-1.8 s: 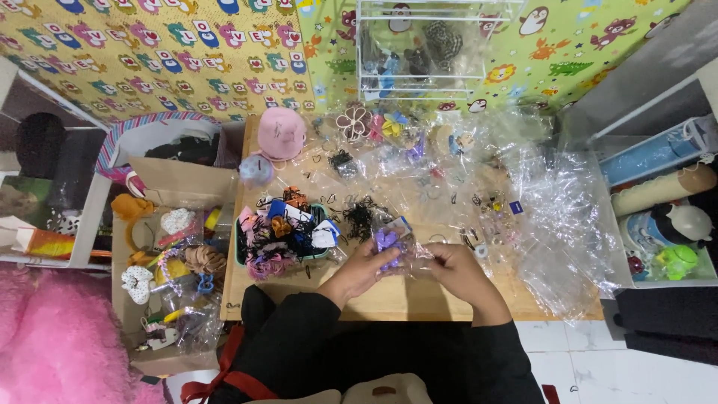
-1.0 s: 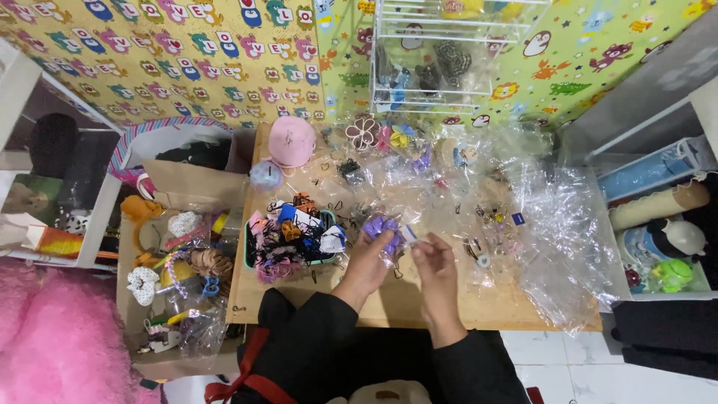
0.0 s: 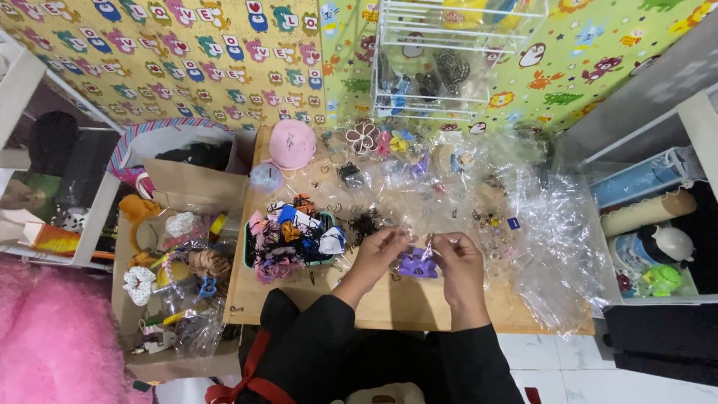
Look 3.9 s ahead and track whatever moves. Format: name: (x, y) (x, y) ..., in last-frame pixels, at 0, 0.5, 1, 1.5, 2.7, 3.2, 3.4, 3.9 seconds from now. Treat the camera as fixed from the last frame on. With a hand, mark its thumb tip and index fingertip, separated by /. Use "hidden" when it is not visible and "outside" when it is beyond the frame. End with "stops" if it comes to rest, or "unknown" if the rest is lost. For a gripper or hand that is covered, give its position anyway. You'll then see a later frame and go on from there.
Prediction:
purple hair clip in clear plastic bag: (416, 261) (414, 261) (398, 247) (402, 251) (396, 238) (394, 237) (397, 241) (412, 260)
left hand: (410, 239)/(410, 230) (408, 232)/(415, 232) (390, 217)/(401, 219) (390, 222)/(398, 221) (366, 209)/(380, 206) (363, 213)/(375, 211) (371, 216)/(382, 216) (393, 226)/(402, 228)
right hand: (434, 237)/(440, 240) (431, 234)/(433, 237) (412, 250)/(414, 245) (443, 240)/(447, 233) (427, 242)/(424, 240) (418, 248)/(417, 250) (427, 240)/(430, 237) (435, 237)/(434, 236)

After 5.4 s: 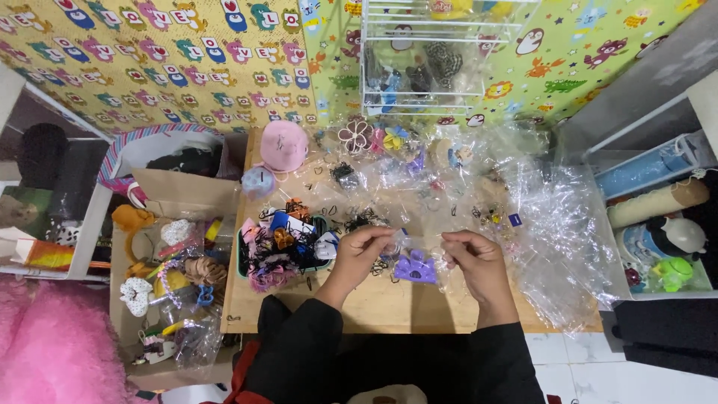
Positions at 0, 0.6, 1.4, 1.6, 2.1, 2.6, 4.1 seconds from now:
purple hair clip in clear plastic bag: (416, 265) (420, 270) (414, 258) (416, 254) (411, 241) (400, 241) (402, 243)
left hand: (389, 238)/(395, 231) (388, 243)/(395, 244) (392, 240)/(390, 228) (392, 238)/(390, 222) (390, 235)/(395, 242) (405, 247)/(393, 230) (406, 239)/(397, 235)
right hand: (446, 242)/(444, 236) (453, 255)/(449, 248) (445, 255)/(445, 238) (442, 251)/(439, 243) (396, 268)/(390, 263) (420, 253)/(420, 245) (404, 252)/(410, 237)

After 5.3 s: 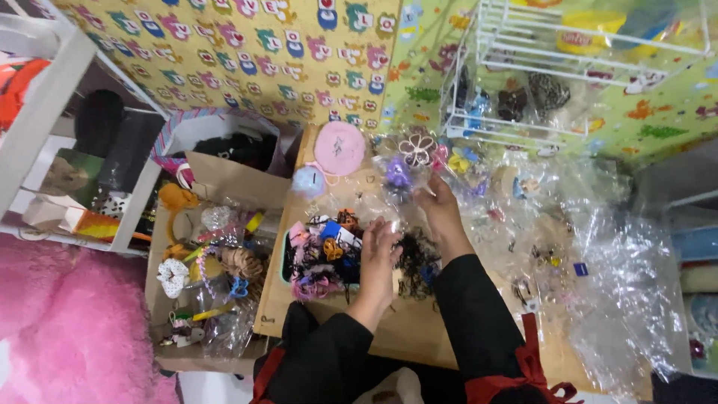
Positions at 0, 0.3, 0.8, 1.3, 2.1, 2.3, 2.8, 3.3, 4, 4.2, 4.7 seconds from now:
small empty clear plastic bag: (381, 215) (408, 229) (413, 239) (433, 253) (457, 276) (457, 278) (467, 292) (462, 290) (465, 292) (463, 291) (460, 284)
left hand: (392, 229)/(381, 219) (414, 243)/(408, 229) (414, 247)/(416, 235) (433, 259)/(435, 247) (434, 265)/(439, 262) (438, 269)/(443, 265) (458, 298)/(462, 282) (449, 283)/(451, 278) (456, 288)/(458, 282) (450, 283)/(450, 279) (444, 275)/(445, 276)
right hand: (416, 190)/(436, 175) (453, 230)/(453, 218) (470, 305)/(479, 291) (473, 329)/(476, 314) (496, 284)/(491, 278) (476, 289)/(480, 274) (486, 285)/(484, 280) (481, 284)/(478, 283) (480, 283)/(481, 283) (481, 281)/(481, 283) (489, 279)/(487, 281)

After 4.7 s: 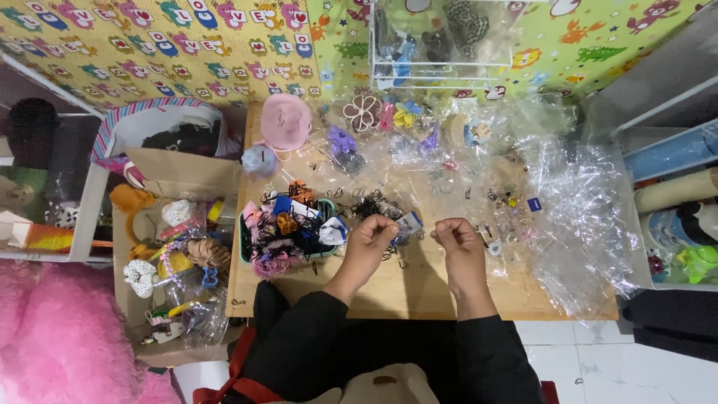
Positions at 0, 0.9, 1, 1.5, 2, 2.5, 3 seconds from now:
small empty clear plastic bag: (413, 233) (401, 229) (405, 232) (414, 240) (413, 259) (411, 237) (409, 239)
left hand: (395, 228)/(397, 228) (384, 224)/(389, 217) (390, 228)/(397, 221) (397, 234)/(407, 229) (403, 242)/(406, 240) (393, 227)/(399, 224) (396, 232)/(402, 231)
right hand: (441, 225)/(439, 227) (426, 247)/(416, 235) (431, 236)/(430, 222) (427, 239)/(430, 242) (436, 230)/(433, 226) (431, 232)/(428, 225) (415, 237)/(418, 230)

